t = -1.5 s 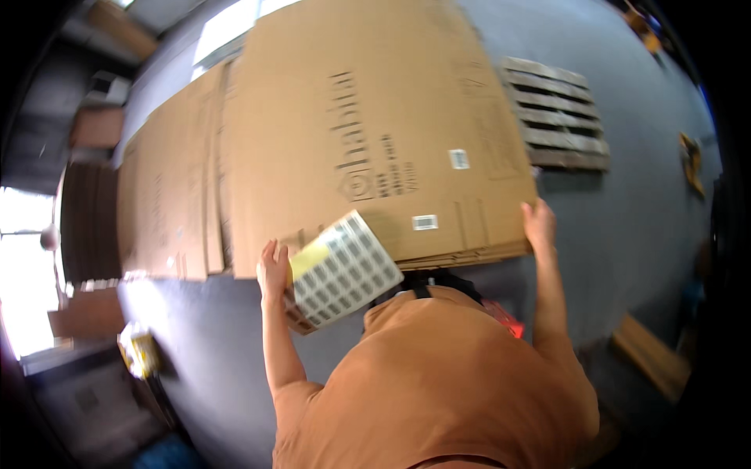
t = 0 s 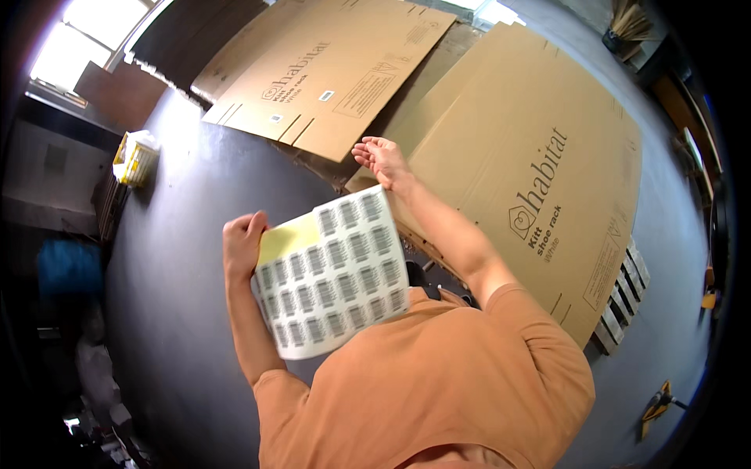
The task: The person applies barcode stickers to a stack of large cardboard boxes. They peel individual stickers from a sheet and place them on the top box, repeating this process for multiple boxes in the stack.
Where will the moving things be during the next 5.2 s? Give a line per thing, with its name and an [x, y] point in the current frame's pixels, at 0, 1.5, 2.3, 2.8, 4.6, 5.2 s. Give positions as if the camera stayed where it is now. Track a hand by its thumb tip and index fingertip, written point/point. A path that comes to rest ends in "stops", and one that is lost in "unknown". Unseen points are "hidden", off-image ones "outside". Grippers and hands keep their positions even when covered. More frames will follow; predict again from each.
sheet of barcode stickers: [331, 276] [502, 279] [511, 291] [472, 294] [400, 216] [433, 223]
flat cardboard box: [522, 182] [522, 182] [522, 182] [522, 182] [513, 173] [478, 133]
barcode sticker: hidden [602, 265] [574, 253] [581, 256] stops
barcode sticker: hidden [558, 272] [549, 264] [540, 274] [523, 283] hidden
left hand: [263, 210]/[264, 233] [541, 254]/[530, 250] [549, 278]/[560, 258] [499, 286]/[511, 278] [381, 170]/[371, 180] [427, 170]/[410, 178]
right hand: [370, 139]/[363, 140] [594, 263]/[593, 263] [569, 248]/[568, 247] [569, 276]/[579, 271] [581, 330]/[582, 337] [557, 292]/[558, 294]

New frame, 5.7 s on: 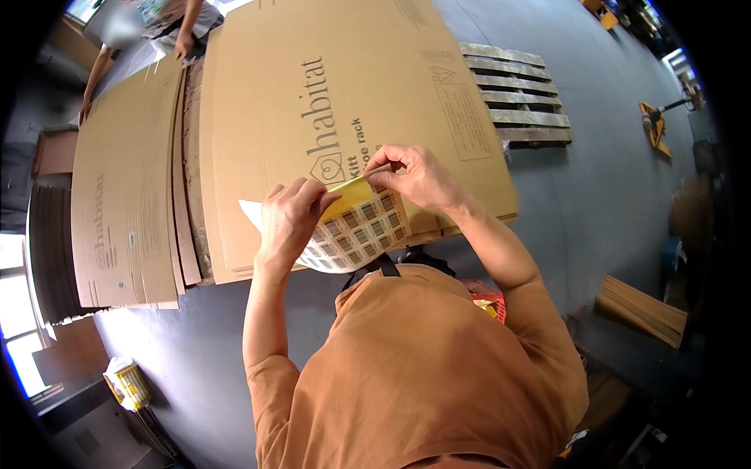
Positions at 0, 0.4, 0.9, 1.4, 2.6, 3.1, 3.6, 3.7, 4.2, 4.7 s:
sheet of barcode stickers: [346, 225] [387, 230] [390, 223] [392, 222] [417, 216] [422, 225] [420, 240] [421, 242] [407, 252] [416, 252]
barcode sticker: hidden hidden [437, 127] [431, 128] [430, 140] stops
left hand: [334, 194]/[320, 195] [397, 168]/[387, 175] [426, 179]/[424, 153] [432, 176]/[421, 153] [342, 206]/[323, 183] [362, 230]/[361, 214] [396, 209]/[391, 219] [400, 210]/[392, 222] [395, 223]/[388, 239] [396, 239]/[393, 238]
right hand: [371, 179]/[368, 174] [421, 171]/[421, 165] [416, 137]/[416, 138] [416, 138]/[416, 139] [479, 203]/[480, 176] [483, 224]/[481, 206] [434, 224]/[440, 206] [414, 221]/[417, 210] [405, 235]/[413, 233] [406, 202]/[407, 206]

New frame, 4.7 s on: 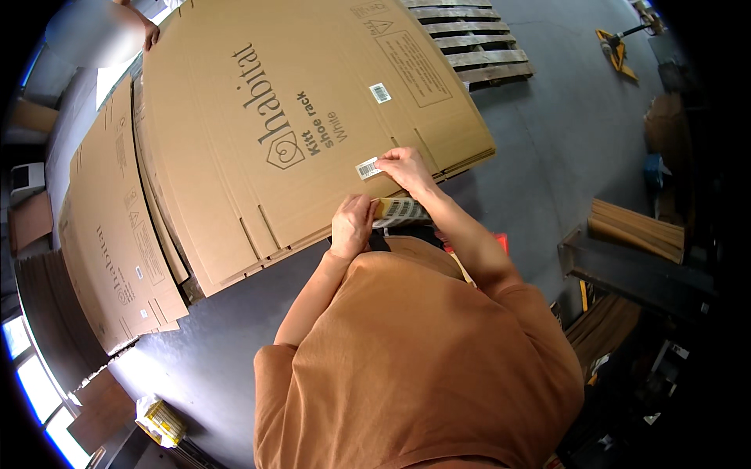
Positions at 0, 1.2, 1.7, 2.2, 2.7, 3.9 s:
sheet of barcode stickers: [399, 211] [461, 216] [457, 186] [439, 158] [435, 154] [445, 188]
barcode sticker: [368, 169] [320, 171] hidden hidden hidden hidden
barcode sticker: hidden hidden hidden hidden [397, 132] [390, 88]
left hand: [375, 202]/[372, 202] [397, 172]/[401, 180] [385, 159]/[392, 161] [373, 138]/[382, 149] [362, 139]/[368, 150] [402, 145]/[401, 140]
right hand: [376, 163]/[378, 167] [641, 419]/[644, 417] [439, 157]/[436, 145] [426, 134]/[418, 127] [412, 126]/[409, 121] [400, 72]/[404, 56]

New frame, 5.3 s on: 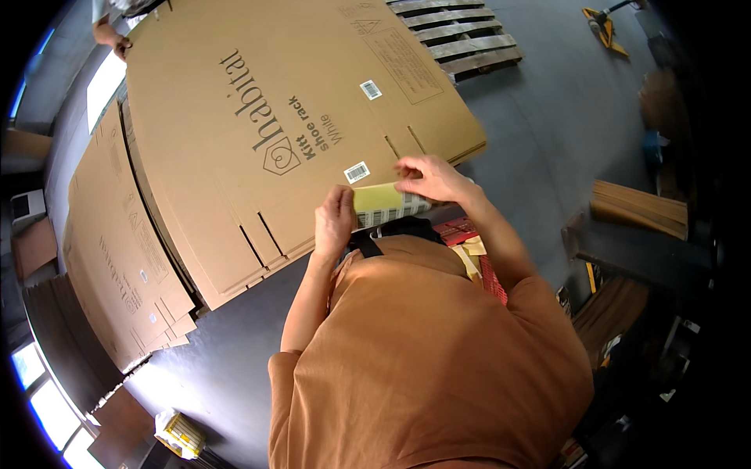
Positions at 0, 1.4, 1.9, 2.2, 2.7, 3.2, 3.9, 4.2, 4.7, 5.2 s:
sheet of barcode stickers: [390, 204] [406, 170] [407, 167] [403, 172] [385, 223] [379, 221] [385, 201] [387, 192] [379, 186] [385, 182]
barcode sticker: hidden [395, 91] [370, 99] [372, 96] [372, 96] [372, 96] [372, 96] [372, 96] hidden hidden
barcode sticker: hidden [415, 95] [387, 97] [385, 82] [361, 174] [361, 175] [177, 310] [177, 310] hidden hidden
left hand: [350, 191]/[351, 197] [371, 151]/[372, 142] [385, 133]/[372, 110] [383, 137]/[374, 119] [368, 212]/[365, 201] [367, 202]/[356, 182] [377, 168]/[376, 162] [376, 159]/[379, 151] [373, 144]/[368, 146] [385, 138]/[371, 117]
right hand: [400, 186]/[400, 171] [395, 86]/[394, 88] [368, 96]/[370, 97] [376, 79]/[374, 59] [367, 165]/[367, 148] [365, 163]/[367, 142] [426, 180]/[425, 169] [414, 163]/[414, 158] [380, 85]/[379, 85] [372, 95]/[372, 96]

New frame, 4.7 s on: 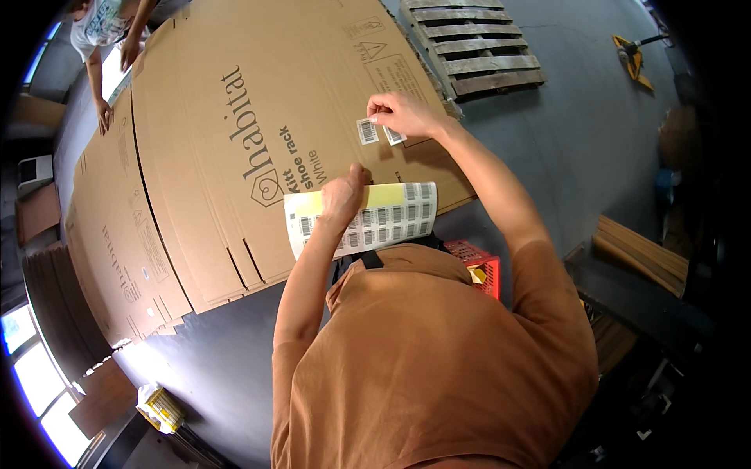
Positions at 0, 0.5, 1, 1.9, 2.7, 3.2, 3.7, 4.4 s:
sheet of barcode stickers: [364, 218] [371, 214] [359, 246] [346, 258] [334, 241] [338, 223] [334, 229] [348, 215]
barcode sticker: [394, 135] [387, 134] [368, 143] [344, 211] [187, 300] hidden hidden hidden
left hand: [363, 175]/[358, 176] [377, 170]/[366, 146] [360, 217]/[360, 200] [349, 232]/[346, 210] [324, 204]/[315, 215] [364, 182]/[349, 196] [359, 175]/[347, 184] [378, 165]/[370, 144]
right hand: [373, 120]/[373, 118] [369, 123]/[370, 123] [375, 133]/[384, 116] [355, 200]/[364, 189] [394, 219]/[393, 203] [388, 186]/[391, 178] [386, 118]/[386, 117] [365, 127]/[371, 122]

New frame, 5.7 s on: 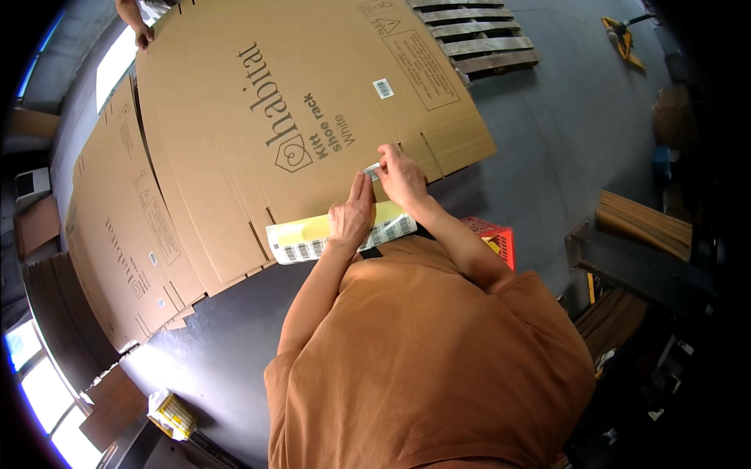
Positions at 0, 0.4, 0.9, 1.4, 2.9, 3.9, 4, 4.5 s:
sheet of barcode stickers: [340, 232] [346, 218] [401, 150] [408, 157] [429, 172] [448, 155] [448, 156] [450, 171]
barcode sticker: hidden hidden hidden hidden hidden [399, 143] [399, 111] [384, 103]
left hand: [369, 197]/[367, 178] [345, 175]/[341, 166] [313, 168]/[300, 163] [341, 176]/[317, 152] [368, 153]/[373, 158] [379, 141]/[385, 160] [381, 138]/[381, 147] [405, 131]/[396, 130]
right hand: [375, 171]/[383, 151] [406, 179]/[399, 146] [448, 145]/[444, 106] [474, 147]/[471, 110] [473, 141]/[475, 127] [404, 130]/[404, 128] [403, 99]/[404, 100] [383, 97]/[384, 95]

